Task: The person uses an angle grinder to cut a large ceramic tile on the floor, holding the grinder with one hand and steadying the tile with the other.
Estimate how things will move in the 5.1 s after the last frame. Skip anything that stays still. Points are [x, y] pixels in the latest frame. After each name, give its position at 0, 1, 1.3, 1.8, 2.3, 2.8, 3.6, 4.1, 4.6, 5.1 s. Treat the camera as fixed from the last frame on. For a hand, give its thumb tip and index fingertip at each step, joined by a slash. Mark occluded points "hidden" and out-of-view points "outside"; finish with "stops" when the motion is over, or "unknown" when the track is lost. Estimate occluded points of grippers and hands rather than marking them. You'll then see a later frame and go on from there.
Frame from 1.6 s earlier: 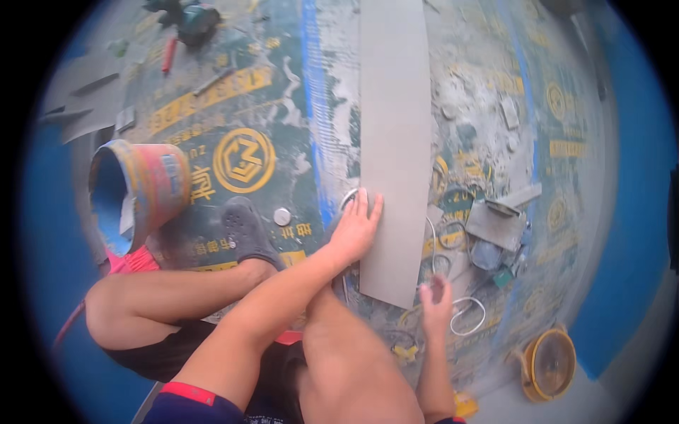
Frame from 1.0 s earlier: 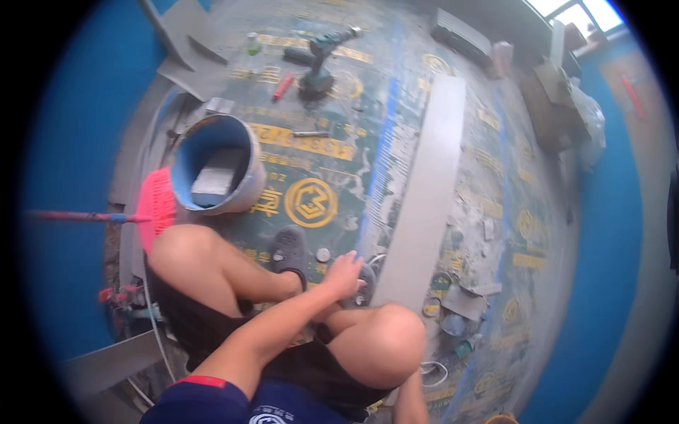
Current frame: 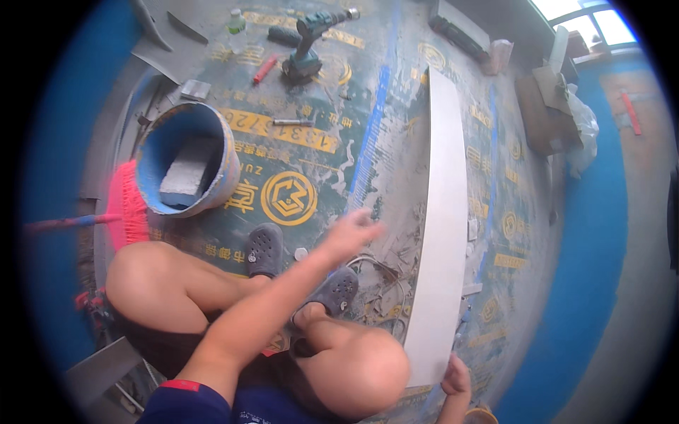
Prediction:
long grey ceramic tile: [446, 217] [493, 241] [493, 240] [489, 229] [455, 198] [389, 201] [392, 179] [392, 184] [390, 194] [364, 228]
bucket with blue interior: [187, 159] [208, 176] [271, 170] [388, 226] [448, 254] stops
left hand: [382, 229]/[371, 214] [186, 194]/[192, 185] [229, 194]/[235, 188] [352, 238]/[345, 230] [446, 147]/[441, 158] [403, 154]/[395, 166] [277, 206]/[252, 194] [254, 176]/[236, 181] [246, 172]/[230, 178] [187, 153]/[179, 151]
right hand: [455, 353]/[437, 349] outside/[534, 374] outside/[521, 375] outside/[490, 377] [489, 397]/[479, 378] [345, 395]/[339, 377] [225, 282]/[229, 291] [478, 228]/[472, 235] [493, 205]/[484, 200] [447, 273]/[438, 269]

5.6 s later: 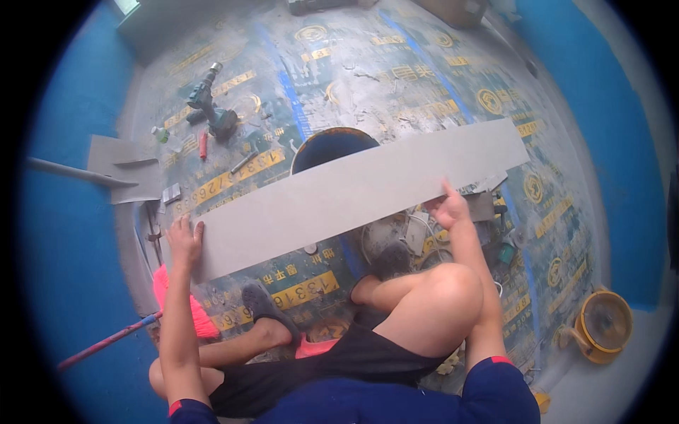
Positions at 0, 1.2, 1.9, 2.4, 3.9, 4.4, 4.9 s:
long grey ceramic tile: [355, 191] [341, 184] [343, 161] [349, 166] [336, 162] stops
green angle grinder: [503, 248] [503, 248] [503, 248] [505, 253] [590, 349] [564, 375] [590, 399]
left hand: [200, 225]/[186, 214] [156, 237]/[158, 233] [308, 314]/[306, 311] [308, 324]/[303, 324] [212, 296]/[216, 290] [435, 397]/[478, 364] [506, 394]/[556, 357]
right hand: [443, 178]/[432, 181] [437, 241]/[431, 246] [472, 313]/[470, 314] [501, 268]/[506, 275] [569, 346]/[578, 321] [547, 363]/[559, 352] [579, 404]/[598, 352]

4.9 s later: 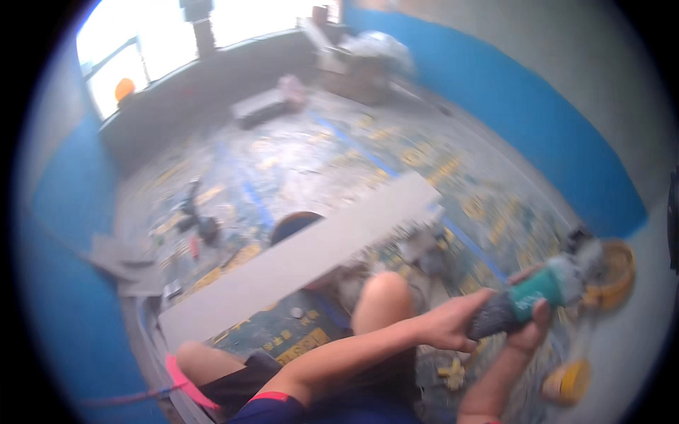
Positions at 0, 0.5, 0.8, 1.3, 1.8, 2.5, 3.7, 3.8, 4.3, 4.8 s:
long grey ceramic tile: [306, 257] [306, 257] [306, 257] [306, 257] [306, 257] [213, 311] [228, 303] [230, 304] [241, 299] [268, 285]
green angle grinder: [539, 291] [425, 206] [269, 316] [217, 338] [207, 381] [189, 383] [200, 376] [197, 380] [213, 372] [243, 350]
left hand: [475, 343]/[499, 293] [373, 294]/[395, 269] [296, 368]/[299, 347] [293, 377]/[241, 349] [147, 351]/[152, 360] [174, 331]/[177, 337] [174, 331]/[176, 339] [173, 332]/[175, 340] [172, 333]/[174, 342] [171, 335]/[169, 340]
right hand: [541, 305]/[538, 265] [460, 167]/[441, 142] [277, 279]/[269, 275] [224, 336]/[228, 323] [233, 394]/[229, 376] [214, 398]/[215, 379] [224, 393]/[227, 374] [220, 396]/[222, 378] [235, 388]/[238, 369] [260, 369]/[267, 350]

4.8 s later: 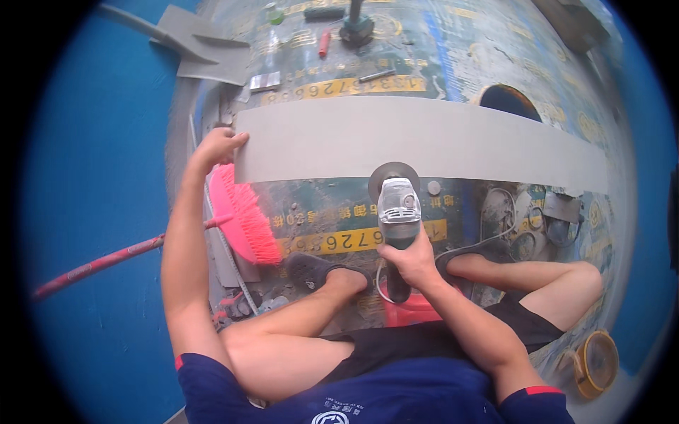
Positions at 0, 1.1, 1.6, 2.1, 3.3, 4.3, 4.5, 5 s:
long grey ceramic tile: [435, 138] [512, 147] [507, 150] [540, 155] [567, 161] [591, 171] [589, 170] [541, 153]
green angle grinder: [399, 220] [471, 220] [483, 222] [482, 218] [548, 221] [587, 225] [588, 226] [563, 237]
left hand: [246, 135]/[236, 141] [308, 164]/[339, 124] [391, 160]/[424, 130] [379, 163]/[420, 131] [505, 142]/[509, 108] [502, 140]/[504, 106] [503, 141]/[505, 107] [500, 154]/[514, 114]
right hand: [382, 246]/[398, 221] [456, 237]/[467, 220] [473, 246]/[485, 225] [475, 242]/[484, 221] [542, 235]/[544, 222] [585, 228]/[582, 219] [584, 230]/[582, 222] [560, 243]/[555, 230]

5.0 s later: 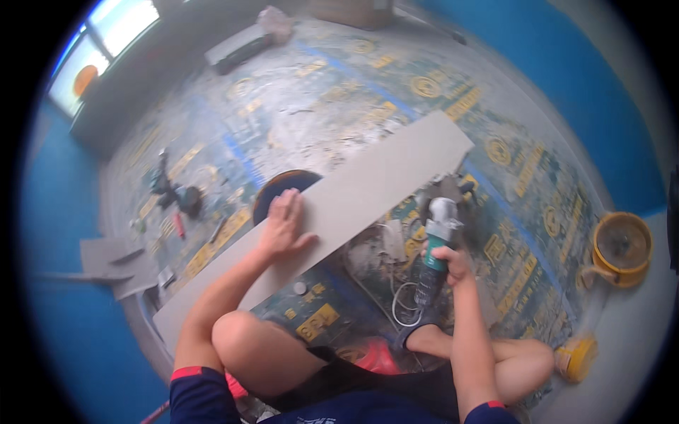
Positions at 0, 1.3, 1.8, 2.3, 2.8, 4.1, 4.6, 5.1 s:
long grey ceramic tile: [324, 217] [238, 248] [265, 225] [302, 202] [324, 187] [307, 204] [247, 240] [223, 256]
green angle grinder: [438, 242] [290, 284] [346, 243] [414, 191] [461, 161] [451, 172] [373, 271] [260, 302]
left hand: [313, 236]/[297, 194] [202, 298]/[216, 270] [197, 299]/[213, 272] [195, 300]/[209, 278] [191, 299]/[205, 278] [200, 297]/[214, 275] [199, 298]/[214, 271] [200, 293]/[215, 268]
right hand: [436, 253]/[428, 241] [293, 314]/[304, 283] [341, 277]/[350, 246] [405, 218]/[408, 199] [455, 173]/[452, 164] [447, 194]/[444, 185] [367, 303]/[369, 276] [266, 331]/[274, 301]

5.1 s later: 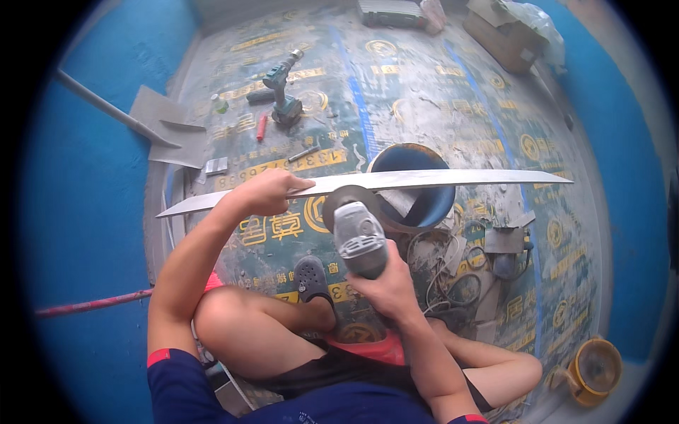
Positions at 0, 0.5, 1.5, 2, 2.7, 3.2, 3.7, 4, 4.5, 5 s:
long grey ceramic tile: [382, 179] [376, 179] [384, 211] [392, 208] [366, 213] [341, 214] [339, 209] [334, 209] stops
green angle grinder: [360, 242] [389, 233] [467, 282] [456, 279] [406, 284] [388, 303] [280, 318] [260, 318] [242, 313] [231, 302]
left hand: [279, 199]/[311, 184] [277, 201]/[310, 186] [302, 230]/[319, 206] [347, 225]/[358, 200] [192, 254]/[205, 229] [233, 239]/[239, 221] [237, 255]/[241, 235] stops
right hand: [351, 273]/[372, 247] [374, 263]/[392, 242] [460, 283]/[463, 270] [449, 277]/[454, 262] [392, 293]/[400, 271] [374, 319]/[385, 293] [270, 354]/[280, 317] [259, 350]/[268, 319] [240, 345]/[252, 310] [232, 335]/[243, 302]

